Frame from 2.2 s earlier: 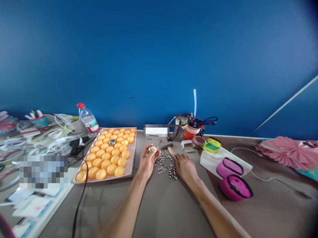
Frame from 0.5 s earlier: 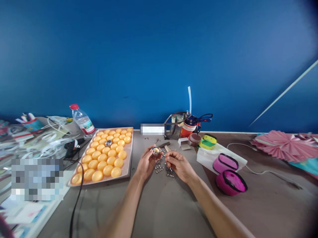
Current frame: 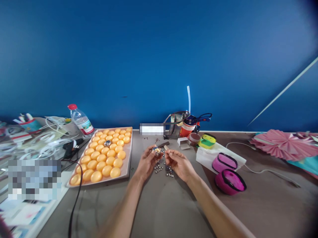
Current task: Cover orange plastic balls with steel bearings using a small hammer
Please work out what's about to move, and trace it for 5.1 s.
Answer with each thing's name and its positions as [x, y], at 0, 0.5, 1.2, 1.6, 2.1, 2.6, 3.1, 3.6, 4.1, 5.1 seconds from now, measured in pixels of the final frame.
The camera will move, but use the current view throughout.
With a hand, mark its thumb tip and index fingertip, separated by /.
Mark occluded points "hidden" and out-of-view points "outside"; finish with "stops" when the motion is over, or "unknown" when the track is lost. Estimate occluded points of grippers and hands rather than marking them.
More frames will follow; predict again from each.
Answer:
orange ball partly covered in steel bearings: [158, 152] [160, 153] [161, 155] [162, 156] [163, 157] [162, 156] [157, 152] [156, 152] [158, 152] [162, 156]
left hand: [156, 151]/[156, 147] [157, 153]/[158, 148] [160, 156]/[162, 150] [162, 157]/[163, 152] [164, 158]/[164, 153] [161, 155]/[162, 151] [153, 150]/[155, 146] [154, 150]/[155, 146] [155, 151]/[157, 147] [161, 156]/[163, 151]
right hand: [169, 155]/[167, 154] [166, 155]/[166, 156] [166, 156]/[165, 156] [166, 157]/[166, 159] [166, 157]/[169, 159] [167, 155]/[170, 157] [165, 165]/[163, 163] [167, 163]/[165, 165] [167, 155]/[167, 156] [166, 158]/[167, 158]

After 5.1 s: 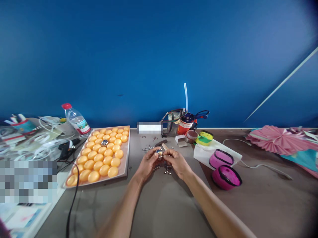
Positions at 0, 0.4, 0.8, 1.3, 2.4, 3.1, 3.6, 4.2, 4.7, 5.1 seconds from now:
small hammer with wooden handle: [164, 147] [164, 147] [166, 150] [165, 150] [158, 153] [167, 149] stops
orange ball partly covered in steel bearings: [160, 154] [156, 152] [151, 149] [148, 147] [147, 149] [146, 148] [147, 148] [149, 149] stops
left hand: [158, 154]/[160, 149] [154, 150]/[156, 146] [148, 147]/[151, 143] [145, 146]/[147, 144] [144, 146]/[146, 143] [141, 144]/[145, 143] [143, 145]/[147, 143] [146, 146]/[149, 144] stops
right hand: [163, 156]/[165, 156] [169, 150]/[170, 152] [171, 157]/[171, 154] [169, 153]/[166, 156] [166, 157]/[166, 162] [174, 153]/[171, 155] [172, 155]/[168, 152] [169, 157]/[167, 159] [168, 158]/[167, 160] [163, 161]/[163, 164]

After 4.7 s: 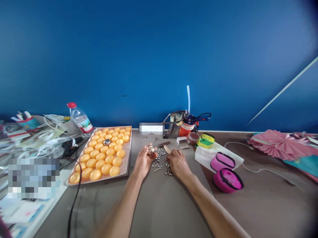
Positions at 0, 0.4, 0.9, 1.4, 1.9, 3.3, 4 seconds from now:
orange ball partly covered in steel bearings: [151, 149] [151, 149] [151, 149] [152, 150] [155, 152] [160, 153] [161, 154]
left hand: [149, 146]/[151, 144] [149, 147]/[152, 145] [149, 146]/[151, 145] [149, 146]/[152, 145] [152, 148]/[155, 146] [159, 152]/[161, 149] [158, 152]/[161, 149]
right hand: [169, 160]/[168, 161] [165, 162]/[164, 165] [162, 167]/[163, 168] [165, 161]/[162, 162] [164, 157]/[164, 156] [164, 156]/[165, 158] [164, 157]/[164, 159]

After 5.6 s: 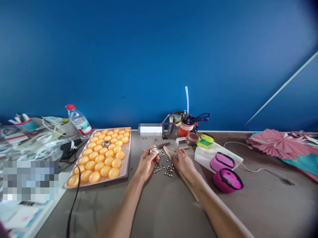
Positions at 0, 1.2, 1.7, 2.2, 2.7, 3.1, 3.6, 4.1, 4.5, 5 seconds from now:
small hammer with wooden handle: [168, 153] [164, 153] [169, 155] [164, 159] [166, 156] [165, 154] [172, 151] stops
orange ball partly covered in steel bearings: [154, 152] [150, 150] [149, 149] [148, 148] [149, 149] [150, 150] [149, 147] [148, 150] [146, 150] [148, 151]
left hand: [157, 152]/[156, 147] [154, 152]/[150, 144] [154, 151]/[147, 145] [154, 151]/[148, 144] [152, 150]/[148, 145] [153, 150]/[149, 145] [146, 147]/[149, 145] [144, 146]/[152, 146] [141, 146]/[152, 147] [144, 146]/[153, 149]
right hand: [174, 156]/[173, 151] [165, 160]/[165, 159] [172, 159]/[163, 154] [163, 161]/[159, 161] [165, 158]/[166, 161] [165, 159]/[166, 162] [175, 156]/[172, 148] [173, 157]/[170, 151] [159, 170]/[157, 164] [163, 163]/[160, 165]

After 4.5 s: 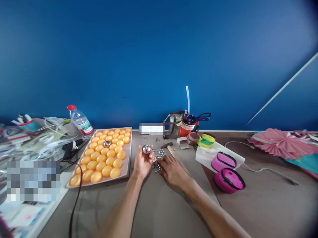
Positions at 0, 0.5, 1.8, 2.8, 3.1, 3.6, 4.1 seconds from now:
orange ball partly covered in steel bearings: [147, 149] [149, 150] [154, 150] [157, 153] [159, 153] stops
left hand: [142, 146]/[153, 147] [145, 146]/[154, 148] [152, 151]/[153, 144] [156, 152]/[159, 149] [157, 153]/[159, 149] [159, 155]/[160, 150] [160, 156]/[161, 150]
right hand: [160, 170]/[158, 164] [164, 163]/[161, 165] [165, 158]/[162, 156] [165, 157]/[165, 157] stops

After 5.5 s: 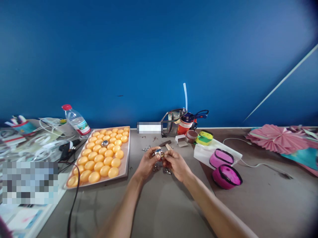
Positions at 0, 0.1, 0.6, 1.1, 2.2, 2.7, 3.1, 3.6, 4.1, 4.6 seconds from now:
small hammer with wooden handle: [169, 147] [169, 147] [169, 147] [169, 147] [173, 150] [168, 151] [167, 151] [164, 154] [172, 149] [173, 151]
orange ball partly covered in steel bearings: [159, 154] [159, 154] [159, 154] [155, 150] [150, 148] [148, 148] [149, 148] [152, 152] [149, 149] [149, 149]
left hand: [160, 157]/[159, 149] [160, 157]/[160, 149] [160, 156]/[160, 149] [155, 152]/[155, 146] [146, 145]/[152, 148] [143, 144]/[148, 150] [144, 145]/[150, 149] [147, 147]/[152, 149] [145, 145]/[151, 146] [146, 145]/[152, 146]
right hand: [163, 154]/[166, 157] [163, 154]/[166, 156] [163, 154]/[166, 157] [165, 154]/[166, 154] [174, 151]/[172, 155] [167, 155]/[169, 157] [166, 156]/[168, 158] [165, 158]/[168, 161] [172, 152]/[172, 154] [174, 153]/[174, 152]

